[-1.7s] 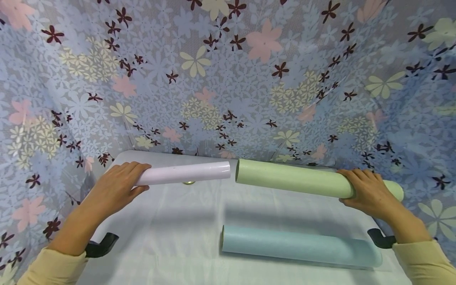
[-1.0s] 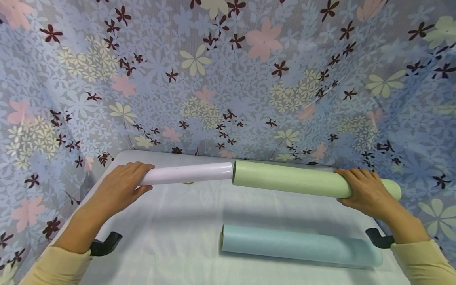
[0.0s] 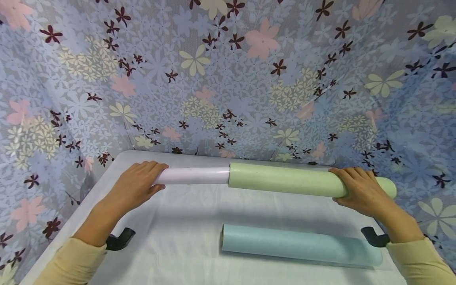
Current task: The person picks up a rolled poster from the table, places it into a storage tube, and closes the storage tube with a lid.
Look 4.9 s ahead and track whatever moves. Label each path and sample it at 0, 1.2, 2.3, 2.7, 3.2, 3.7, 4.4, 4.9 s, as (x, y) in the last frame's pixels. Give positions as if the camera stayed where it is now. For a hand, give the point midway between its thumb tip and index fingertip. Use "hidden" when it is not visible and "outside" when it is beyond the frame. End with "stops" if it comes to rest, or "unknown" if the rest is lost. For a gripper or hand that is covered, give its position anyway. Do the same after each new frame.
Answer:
rolled white poster: (192, 176) (206, 177) (213, 178) (215, 178) stops
left hand: (173, 178) (195, 178) (212, 180) (215, 180) (222, 180) stops

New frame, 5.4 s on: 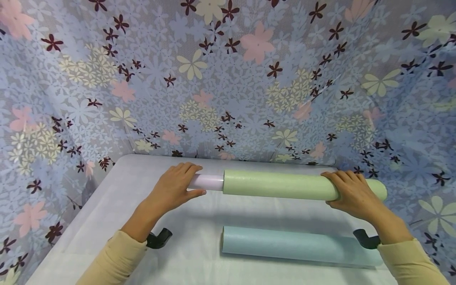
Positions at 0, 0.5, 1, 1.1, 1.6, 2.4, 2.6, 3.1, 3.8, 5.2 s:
rolled white poster: (209, 182) (207, 181) (207, 181) (208, 181) (207, 184) (209, 183) (210, 183) (214, 181) (220, 183) hidden
left hand: (210, 181) (200, 180) (197, 180) (197, 180) (197, 181) (201, 181) (204, 180) (212, 179) (225, 181) (224, 177)

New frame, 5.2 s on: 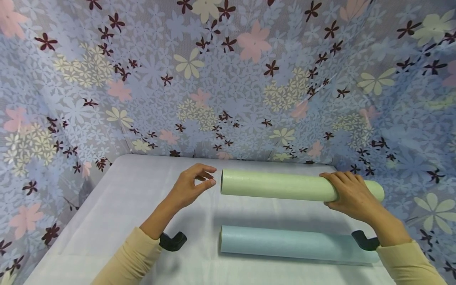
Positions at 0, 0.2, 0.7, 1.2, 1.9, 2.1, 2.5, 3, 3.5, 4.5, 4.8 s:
left hand: (222, 176) (216, 174) (206, 170) (200, 168) (196, 170) (196, 171) (197, 173) (197, 176) stops

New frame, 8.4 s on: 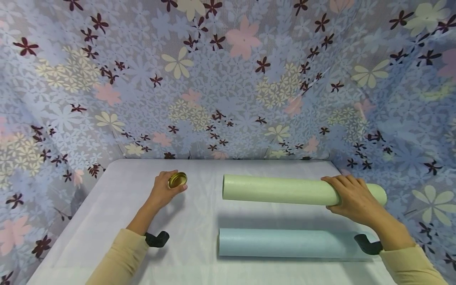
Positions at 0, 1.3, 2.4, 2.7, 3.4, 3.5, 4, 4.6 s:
round gold lid: (177, 180) (184, 184) (194, 188) (198, 189) (208, 186) (209, 185) (214, 184) (219, 185)
left hand: (188, 177) (195, 181) (205, 186) (209, 186) (218, 183) (219, 183) (222, 181) (226, 182)

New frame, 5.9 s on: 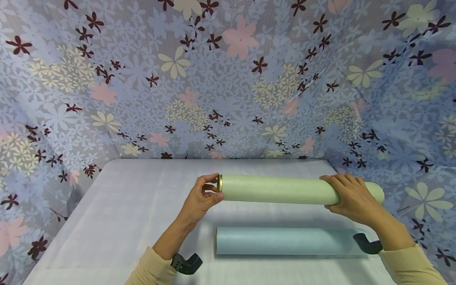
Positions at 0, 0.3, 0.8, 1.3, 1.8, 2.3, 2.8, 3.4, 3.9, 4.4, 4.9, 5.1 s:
left hand: (227, 184) (227, 185) (228, 186) (230, 188) (229, 185) (227, 185) (225, 182) (221, 177) (232, 178) (240, 184) (244, 188) (245, 190)

